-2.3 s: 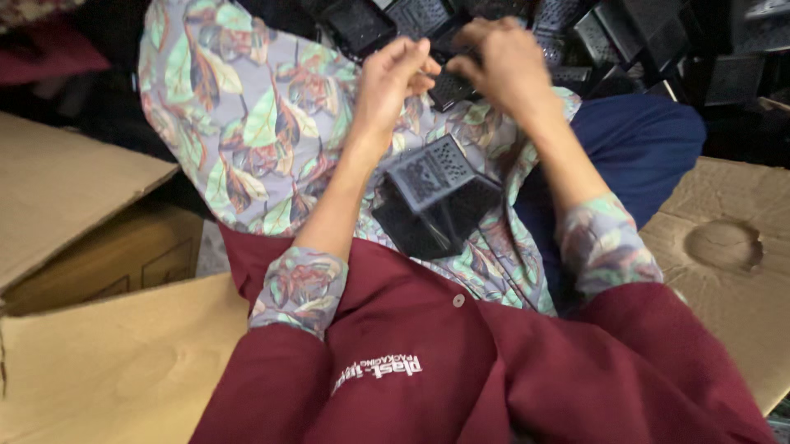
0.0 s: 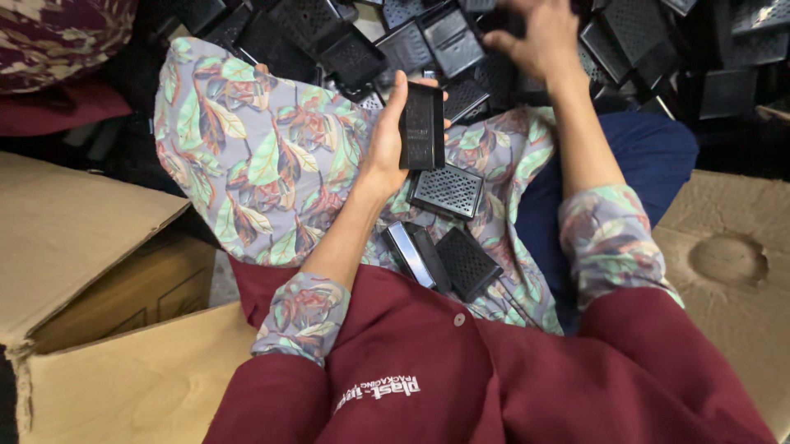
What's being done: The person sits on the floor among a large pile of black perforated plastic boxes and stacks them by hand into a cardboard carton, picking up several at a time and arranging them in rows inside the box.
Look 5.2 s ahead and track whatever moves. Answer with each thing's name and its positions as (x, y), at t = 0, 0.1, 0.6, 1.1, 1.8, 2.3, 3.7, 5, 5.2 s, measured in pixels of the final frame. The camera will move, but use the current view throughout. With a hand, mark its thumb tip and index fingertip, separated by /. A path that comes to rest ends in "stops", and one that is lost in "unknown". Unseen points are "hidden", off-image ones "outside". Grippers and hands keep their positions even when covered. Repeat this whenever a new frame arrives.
black perforated plastic box half: (422, 126) (425, 128) (419, 128) (422, 127) (423, 113) (406, 113) (426, 105) (474, 194) (474, 194)
black perforated plastic lid: hidden hidden hidden outside (441, 84) (423, 111) (432, 107) hidden hidden
left hand: (395, 76)/(434, 85) (400, 76)/(438, 88) (394, 79)/(430, 91) (398, 76)/(432, 87) (390, 63)/(433, 58) (374, 68)/(411, 67) (387, 79)/(408, 88) (382, 71)/(398, 59) (369, 67)/(406, 59)
right hand: (488, 38)/(504, 4) (491, 31)/(499, 3) outside outside (431, 89)/(455, 87) (413, 122)/(425, 94) (439, 126)/(436, 90) (557, 45)/(578, 29) (617, 21)/outside

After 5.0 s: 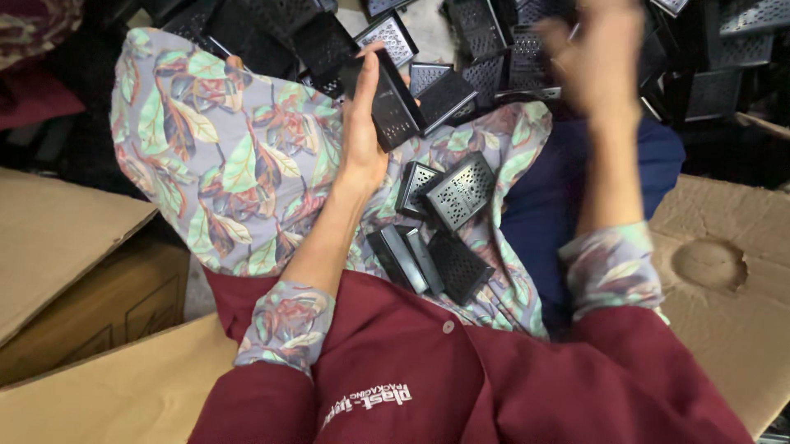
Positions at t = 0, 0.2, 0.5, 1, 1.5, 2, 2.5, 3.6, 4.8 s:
black perforated plastic box half: (388, 101) (396, 101) (398, 105) (383, 104) (374, 103) (392, 59) (413, 53) (417, 262) (417, 262)
black perforated plastic lid: hidden (615, 14) (530, 32) (410, 81) (396, 86) (438, 18) (468, 14) hidden hidden
left hand: (366, 62)/(383, 49) (353, 58)/(391, 49) (354, 57)/(404, 51) (361, 54)/(397, 43) (357, 55)/(394, 49) (410, 3)/outside outside (475, 215)/(483, 209) (341, 60)/(384, 62)
right hand: (545, 39)/(565, 22) (603, 15)/outside (532, 22)/outside (399, 98)/(419, 32) (389, 104)/(398, 47) (420, 46)/outside (470, 37)/(483, 13) (482, 134)/(479, 114) outside

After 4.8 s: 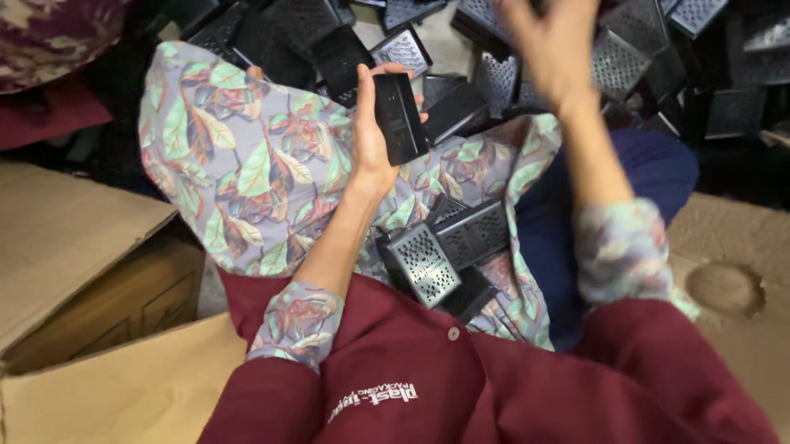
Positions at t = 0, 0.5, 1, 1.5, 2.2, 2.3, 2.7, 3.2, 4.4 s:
black perforated plastic box half: (474, 234) (474, 234) (474, 234) (474, 234) (510, 242) (507, 239) (515, 287) stops
black perforated plastic box half: (399, 117) (398, 95) (415, 94) (388, 211) (440, 281) (440, 281) (440, 281) hidden hidden
black perforated plastic lid: hidden (412, 86) (429, 90) (399, 202) hidden hidden hidden hidden hidden
black perforated plastic lid: hidden hidden hidden hidden (591, 46) (603, 33) (548, 57) (563, 36) hidden
left hand: (359, 70)/(400, 73) (379, 70)/(406, 56) (370, 63)/(402, 66) (333, 41)/(372, 49) (472, 254)/(490, 237) (480, 233)/(495, 214) (492, 243)/(494, 232) (463, 93)/(471, 90) (469, 270)/(484, 249)
right hand: outside (409, 106)/(412, 60) (437, 112)/(438, 71) (412, 204)/(393, 168) (584, 69)/(619, 14) (582, 53)/(623, 12) (526, 76)/(563, 19) (547, 54)/outside unknown

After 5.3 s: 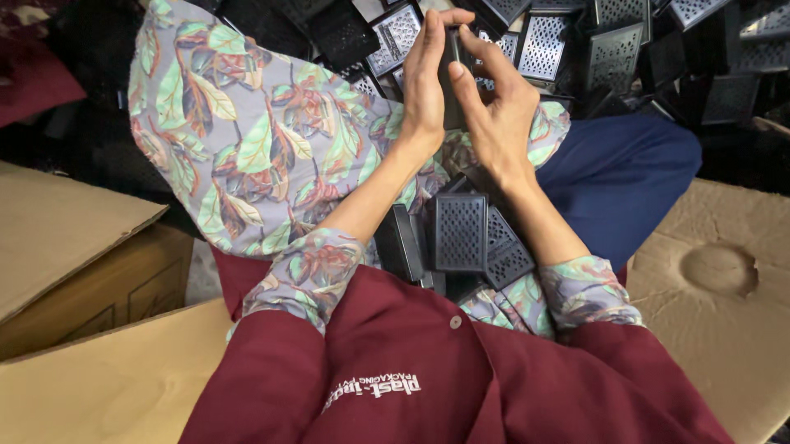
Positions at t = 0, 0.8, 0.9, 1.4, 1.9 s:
black perforated plastic box half: (448, 76) (468, 33) (473, 46) (499, 44) (373, 242)
black perforated plastic lid: (458, 74) (473, 34) (477, 48) (503, 47) hidden
left hand: (428, 23)/(466, 21) outside/(435, 1) outside (466, 25)/(466, 19) (463, 68)/(466, 69)
right hand: (460, 65)/(469, 31) (483, 53)/(501, 13) (494, 63)/(507, 23) (522, 49)/(523, 26) (474, 150)/(476, 127)

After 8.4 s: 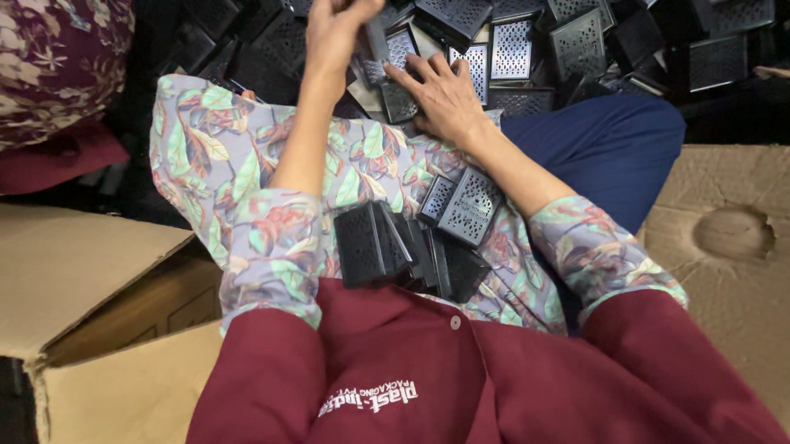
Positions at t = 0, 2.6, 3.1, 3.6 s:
black perforated plastic lid: (402, 99) (428, 100) (439, 57) (431, 32)
right hand: (423, 119)/(390, 64) (435, 128)/(422, 62) (450, 88)/(426, 33) (426, 44)/outside

